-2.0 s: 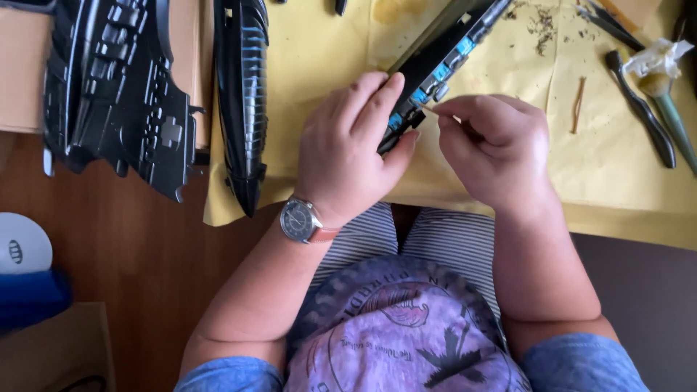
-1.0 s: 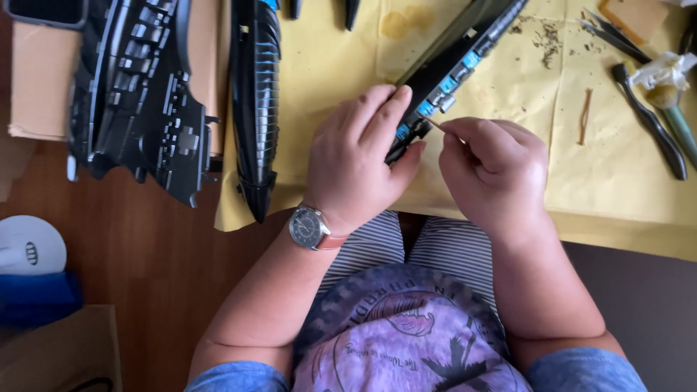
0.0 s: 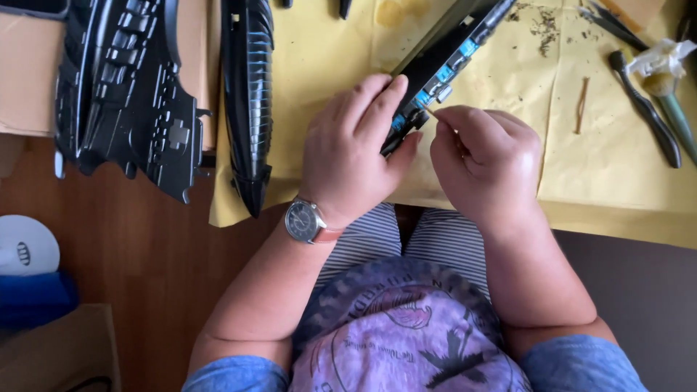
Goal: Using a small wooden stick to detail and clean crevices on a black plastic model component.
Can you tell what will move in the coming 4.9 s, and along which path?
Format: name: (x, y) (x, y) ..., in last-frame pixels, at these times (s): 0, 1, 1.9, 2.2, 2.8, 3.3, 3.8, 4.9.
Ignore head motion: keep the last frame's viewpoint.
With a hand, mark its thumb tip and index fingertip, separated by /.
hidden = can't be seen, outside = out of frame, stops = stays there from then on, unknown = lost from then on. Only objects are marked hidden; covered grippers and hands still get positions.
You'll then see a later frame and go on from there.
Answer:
thin pointed wooden stick: (437, 117) (437, 116) (472, 115) (487, 128) (469, 125) (469, 129) (460, 125) (474, 125)
left hand: (417, 126)/(401, 79) (419, 127)/(403, 80) (427, 137)/(403, 76) (420, 133)/(412, 84) stops
right hand: (450, 121)/(439, 119) (452, 121)/(442, 121) (487, 125)/(471, 127) (485, 134)/(470, 124) (464, 114)/(451, 115) (460, 114)/(442, 118) (450, 112)/(436, 116) (463, 110)/(445, 111)

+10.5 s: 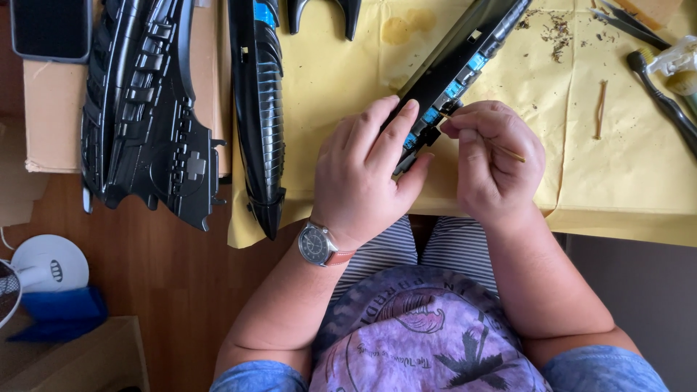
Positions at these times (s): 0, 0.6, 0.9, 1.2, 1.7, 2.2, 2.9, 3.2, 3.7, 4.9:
thin pointed wooden stick: (485, 140) (485, 139) (485, 139) (482, 140) (508, 148) (449, 124) (457, 125) (452, 126) (455, 123) (453, 131)
right hand: (474, 127)/(454, 128) (474, 128)/(454, 130) (475, 127)/(455, 129) (473, 126)/(454, 128) (507, 146)/(494, 138) (463, 136)/(452, 134) (478, 135)/(459, 135) (473, 138)/(456, 135) (476, 135)/(460, 132) (477, 142)/(459, 143)

